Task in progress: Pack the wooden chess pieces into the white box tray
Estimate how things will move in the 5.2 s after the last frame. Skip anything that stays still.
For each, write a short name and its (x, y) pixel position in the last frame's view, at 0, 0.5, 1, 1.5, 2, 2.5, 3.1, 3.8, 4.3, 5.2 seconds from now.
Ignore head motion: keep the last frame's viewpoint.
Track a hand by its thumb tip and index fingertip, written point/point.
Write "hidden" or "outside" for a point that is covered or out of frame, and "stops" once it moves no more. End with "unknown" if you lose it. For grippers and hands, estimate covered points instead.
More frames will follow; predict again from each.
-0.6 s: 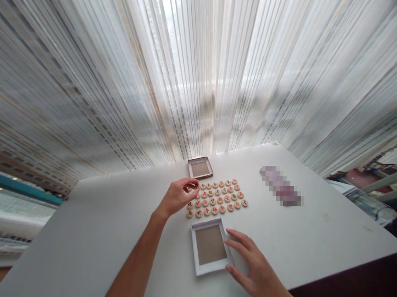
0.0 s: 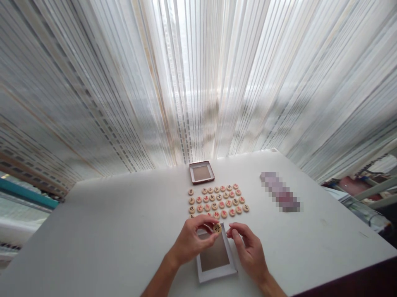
round wooden chess piece with black character: (217, 228) (221, 233) (227, 225) (228, 223) (228, 225) (226, 225) (226, 225) (226, 224) (226, 225) (200, 236)
left hand: (217, 235)/(219, 222) (222, 240)/(225, 228) (197, 225)/(195, 228) (196, 239)/(197, 233) (197, 241)/(198, 232) (196, 240)/(198, 232) (196, 240)/(198, 232) (196, 240)/(198, 232) (196, 240)/(198, 232) (197, 252)/(199, 230)
right hand: (233, 231)/(229, 226) (226, 236)/(223, 231) (231, 229)/(226, 223) (228, 228)/(227, 217) (227, 229)/(226, 219) (227, 228)/(225, 226) (227, 227)/(227, 226) (229, 227)/(227, 223) (228, 228)/(228, 228) (203, 239)/(199, 235)

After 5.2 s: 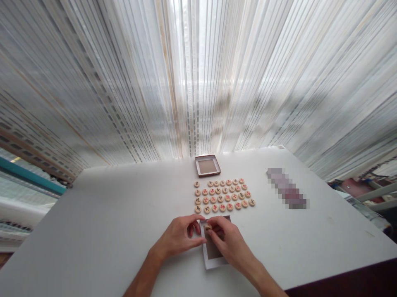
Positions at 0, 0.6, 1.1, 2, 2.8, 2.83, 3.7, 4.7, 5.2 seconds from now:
right hand: (210, 229)/(206, 226) (205, 227)/(206, 230) (206, 226)/(205, 229) (211, 234)/(208, 236) (209, 231)/(206, 233) (209, 231)/(206, 233) (209, 231)/(206, 232) (208, 230)/(206, 232) (233, 223)/(230, 224)

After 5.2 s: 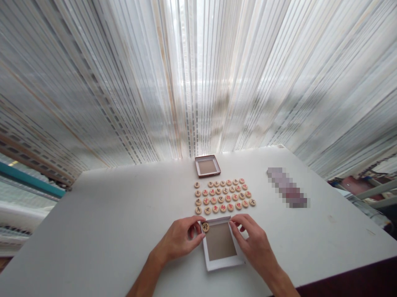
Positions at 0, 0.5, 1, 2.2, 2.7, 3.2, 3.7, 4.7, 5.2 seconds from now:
round wooden chess piece with black cross-like character: (252, 203) (252, 203) (252, 203) (252, 203) (252, 202) (254, 205) (259, 205) (243, 216) (241, 218)
left hand: (202, 236)/(206, 224) (202, 231)/(205, 221) (200, 222)/(200, 220) (194, 215)/(195, 214) (196, 218)/(196, 218) (199, 223)/(200, 218) stops
right hand: (234, 224)/(230, 224) (241, 232)/(237, 230) (242, 231)/(238, 231) (260, 213)/(258, 206) (256, 209)/(252, 200) (257, 208)/(255, 201) (258, 208)/(259, 198) (247, 221)/(244, 216) (242, 223)/(238, 213)

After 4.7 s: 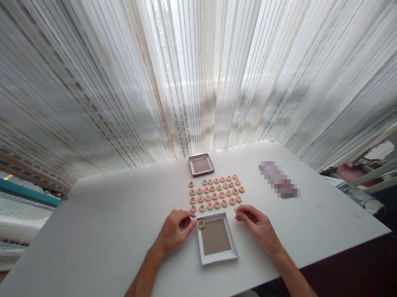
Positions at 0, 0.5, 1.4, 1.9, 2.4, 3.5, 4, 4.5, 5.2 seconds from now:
round wooden chess piece with black cross-like character: (236, 210) (234, 212) (235, 213) (224, 219) (206, 226) (205, 227) (204, 234) stops
left hand: (194, 221)/(196, 218) (195, 222)/(196, 218) (198, 228)/(199, 220) (195, 229)/(199, 220) (196, 233)/(199, 219) stops
right hand: (239, 214)/(237, 210) (234, 217)/(231, 208) (237, 214)/(234, 211) (229, 222)/(228, 218) (208, 230)/(207, 228) (206, 230)/(205, 227) (203, 233)/(204, 233) (206, 234)/(201, 236) (205, 234)/(204, 233)

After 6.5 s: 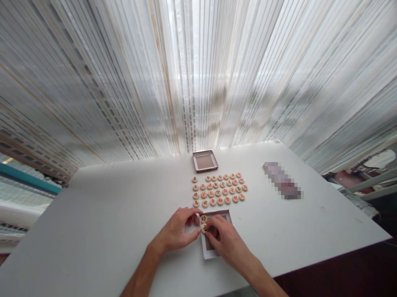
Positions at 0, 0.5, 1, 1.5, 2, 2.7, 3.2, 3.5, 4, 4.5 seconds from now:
round wooden chess piece with black character: (195, 179) (195, 179) (195, 179) (195, 179) (195, 179) (195, 179) (195, 179) (195, 179) (195, 179) (187, 176)
left hand: (198, 230)/(203, 215) (198, 230)/(203, 215) (198, 230)/(203, 214) (198, 230)/(203, 214) (199, 230)/(203, 214) (199, 229)/(202, 215) (193, 193)/(193, 192) (192, 178)/(191, 176) (196, 181)/(196, 178) (191, 176)/(188, 173)
right hand: (208, 231)/(207, 233) (208, 232)/(207, 233) (210, 231)/(208, 234) (209, 232)/(208, 234) (219, 229)/(216, 232) (235, 224)/(233, 225) stops

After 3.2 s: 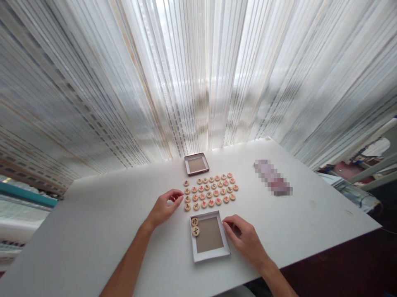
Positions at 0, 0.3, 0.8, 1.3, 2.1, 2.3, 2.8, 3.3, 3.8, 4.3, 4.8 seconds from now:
round wooden chess piece with black character: (186, 183) (186, 183) (186, 183) (178, 180) (192, 203) (195, 204) stops
left hand: (183, 197)/(183, 196) (183, 181)/(183, 179) (187, 185)/(188, 182) (182, 180)/(179, 177) (193, 203)/(192, 201) (193, 205)/(194, 203) (195, 213)/(194, 208) (194, 209)/(193, 209) (193, 210)/(196, 203) stops

